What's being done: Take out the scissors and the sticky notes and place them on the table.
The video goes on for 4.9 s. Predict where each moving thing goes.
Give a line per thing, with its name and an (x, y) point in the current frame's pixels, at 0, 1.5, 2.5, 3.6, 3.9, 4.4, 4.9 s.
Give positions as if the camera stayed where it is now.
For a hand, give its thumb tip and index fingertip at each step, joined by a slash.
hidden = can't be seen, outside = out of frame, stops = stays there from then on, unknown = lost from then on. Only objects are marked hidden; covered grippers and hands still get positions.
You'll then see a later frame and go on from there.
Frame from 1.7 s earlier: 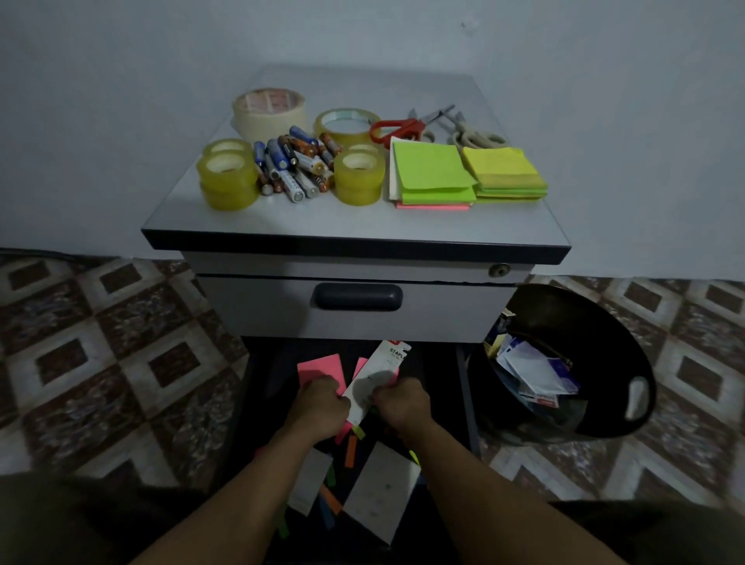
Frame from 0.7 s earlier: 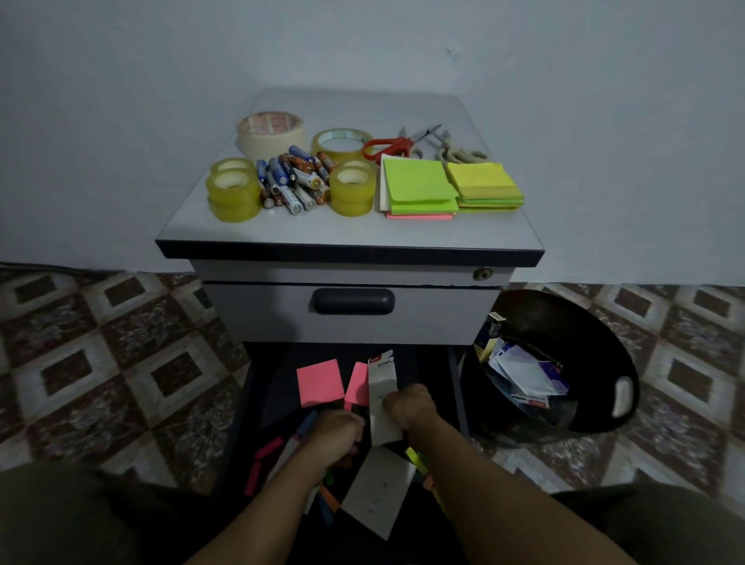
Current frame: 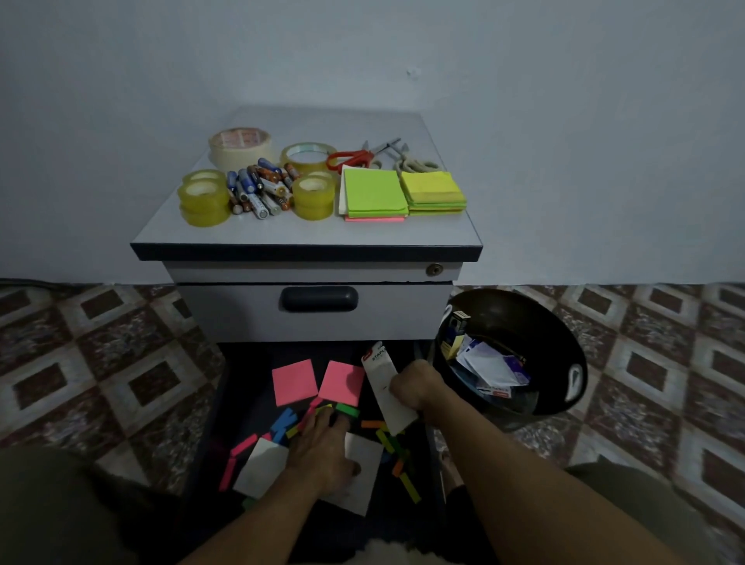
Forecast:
white staples package: (388, 389) (498, 361) (484, 372) stops
small square white note pad: (263, 469) (263, 469) (263, 469) (279, 461) (315, 433) (344, 383) (341, 375)
pink sticky note pad: (341, 383) (341, 383) (341, 383) (341, 383) (341, 383) (341, 383) (325, 379)
left hand: (359, 464)/(351, 422) (398, 442)/(386, 400) (312, 405)/(299, 415) (281, 431)/(281, 428) (305, 417)/(305, 415) (287, 377)/(283, 386) (296, 398)/(274, 368)
right hand: (395, 381)/(402, 385) (507, 350)/(511, 361) (394, 380)/(396, 394) (349, 450)/(358, 422) (336, 428)/(334, 431) (362, 390)/(365, 386) (341, 383)/(361, 380)

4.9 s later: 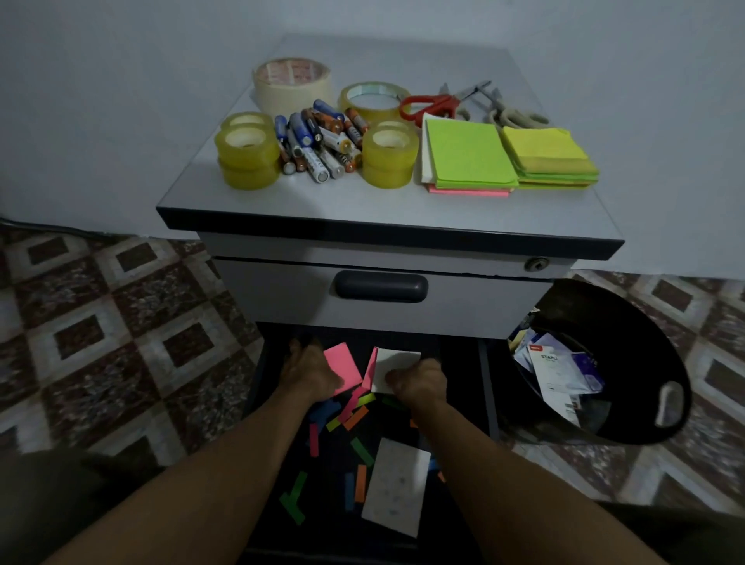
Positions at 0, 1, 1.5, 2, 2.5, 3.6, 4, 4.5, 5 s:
small square white note pad: (396, 370) (417, 410) (420, 464) (416, 447) (408, 420) (529, 211) (650, 79) (569, 123) (566, 134)
pink sticky note pad: (340, 368) (380, 412) hidden hidden hidden (509, 260) (636, 127) (567, 156) (564, 165)
pink sticky note pad: (372, 368) (403, 430) hidden hidden hidden hidden hidden hidden hidden
rectangular white scribbled note: (397, 486) (397, 486) (391, 487) (376, 463) (363, 433) (381, 234) (458, 72) (475, 139) (471, 147)
left hand: (339, 385)/(315, 348) (375, 421)/(377, 413) (366, 461)/(368, 469) (367, 458)/(369, 457) (356, 418)/(368, 411) (343, 198)/(361, 187) (423, 37)/(434, 32) (453, 105)/(445, 101) (450, 127)/(438, 89)
right hand: (390, 373)/(411, 372) (418, 411)/(418, 406) (420, 439)/(420, 437) (426, 443)/(419, 434) (416, 423)/(408, 413) (547, 221)/(533, 211) (671, 86)/(674, 86) (590, 113)/(607, 112) (589, 119)/(613, 130)

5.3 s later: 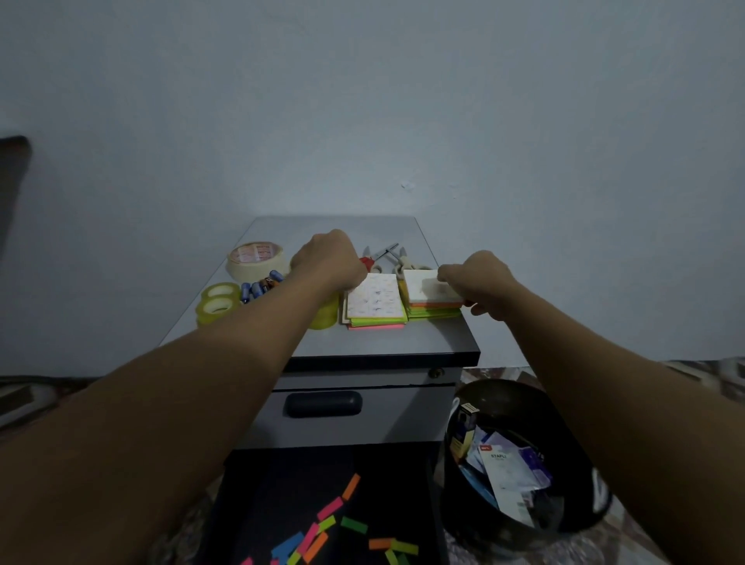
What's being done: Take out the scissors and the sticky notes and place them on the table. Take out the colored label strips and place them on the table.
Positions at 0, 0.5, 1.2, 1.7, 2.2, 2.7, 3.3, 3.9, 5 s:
bunch of pink and blue label strips: (286, 548) (286, 548) (286, 548) (285, 550) (291, 544) (299, 542) (302, 549) outside outside
left hand: (355, 273)/(342, 268) (326, 264)/(322, 267) (289, 489)/(278, 505) outside/(259, 551) outside/(277, 554) (302, 552)/(295, 527) (283, 563)/(295, 560) outside outside
right hand: (444, 274)/(459, 285) (448, 268)/(451, 272) (371, 484)/(371, 494) outside/(397, 531) outside/(375, 535) outside/(373, 560) outside/(367, 557) outside/(368, 563) outside

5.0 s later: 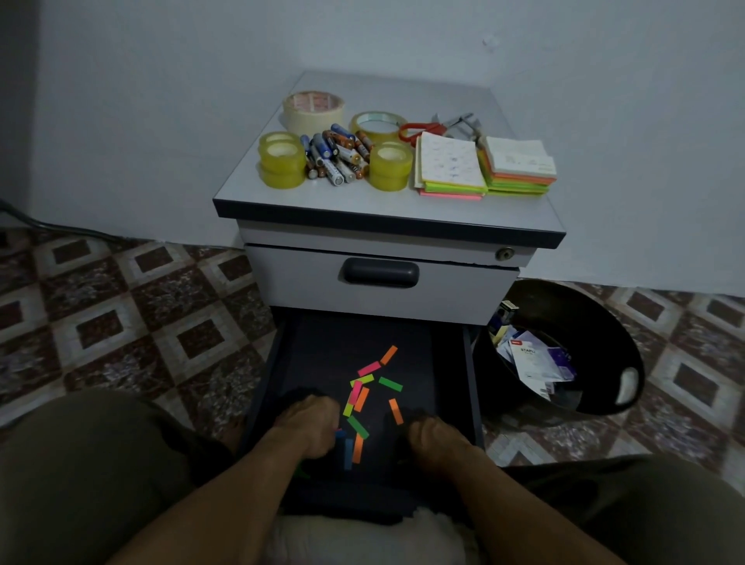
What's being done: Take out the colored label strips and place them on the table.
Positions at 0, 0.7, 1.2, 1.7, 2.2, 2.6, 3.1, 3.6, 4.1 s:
bunch of pink and blue label strips: (339, 432) (331, 422) (338, 411) (337, 415) (340, 409) (352, 392) (348, 395) stops
bunch of yellow, green and orange label strips: hidden (407, 447) (414, 445) (405, 431) (397, 417) (391, 407) (382, 412) (386, 421) (381, 418)
left hand: (322, 433)/(333, 431) (323, 431)/(321, 430) (329, 418)/(330, 415) (327, 422)/(330, 415) (327, 416)/(334, 410) (348, 407)/(350, 400) stops
right hand: (408, 444)/(410, 429) (410, 441)/(412, 430) (412, 438)/(424, 430) (421, 455)/(423, 434) (407, 441)/(408, 424) (393, 417)/(397, 404) (385, 413)/(390, 401) (392, 428)/(386, 405) (390, 415)/(391, 400)

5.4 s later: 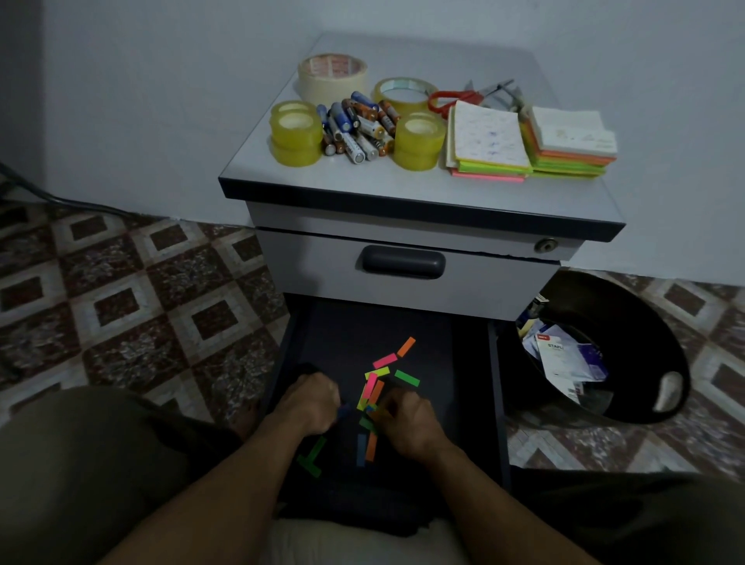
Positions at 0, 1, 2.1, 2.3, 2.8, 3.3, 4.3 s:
bunch of pink and blue label strips: (343, 410) (347, 412) (357, 405) (361, 405) (364, 410) (369, 413) (374, 411)
bunch of yellow, green and orange label strips: (378, 410) (369, 423) (388, 419) (388, 420) (381, 426) (398, 412) (398, 417)
left hand: (327, 411)/(332, 410) (333, 419)/(336, 419) (347, 412)/(353, 405) (350, 414)/(357, 406) (353, 415)/(359, 411) (366, 419)/(367, 407) (371, 420)/(373, 408)
right hand: (372, 411)/(376, 411) (370, 443)/(370, 422) (403, 425)/(398, 421) (386, 427)/(394, 431) (384, 426)/(387, 416) (395, 415)/(397, 404) (402, 407)/(404, 404)

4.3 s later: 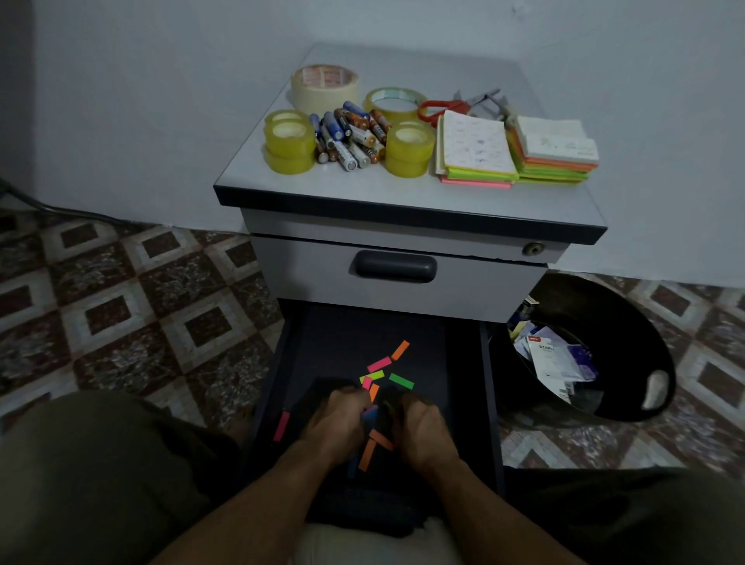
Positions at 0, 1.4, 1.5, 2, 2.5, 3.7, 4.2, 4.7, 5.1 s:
bunch of pink and blue label strips: (369, 415) (351, 409) (352, 408) (354, 407) (352, 410) (363, 422) (363, 417) (369, 423) (364, 415)
bunch of yellow, green and orange label strips: (393, 419) (373, 439) (373, 439) (396, 411) (396, 415) (390, 420) (393, 419) (382, 428) (396, 425)
left hand: (366, 424)/(368, 411) (337, 415)/(335, 408) (338, 414)/(338, 410) (345, 410)/(347, 407) (344, 411)/(346, 406) (358, 423)/(360, 418) (359, 419)/(359, 415) (372, 426)/(374, 421) (363, 420)/(364, 412)
right hand: (397, 410)/(399, 407) (375, 442)/(376, 415) (375, 439)/(373, 419) (397, 417)/(399, 398) (393, 419)/(396, 408) (391, 425)/(394, 402) (393, 422)/(394, 405) (376, 431)/(377, 415) (387, 424)/(389, 406)

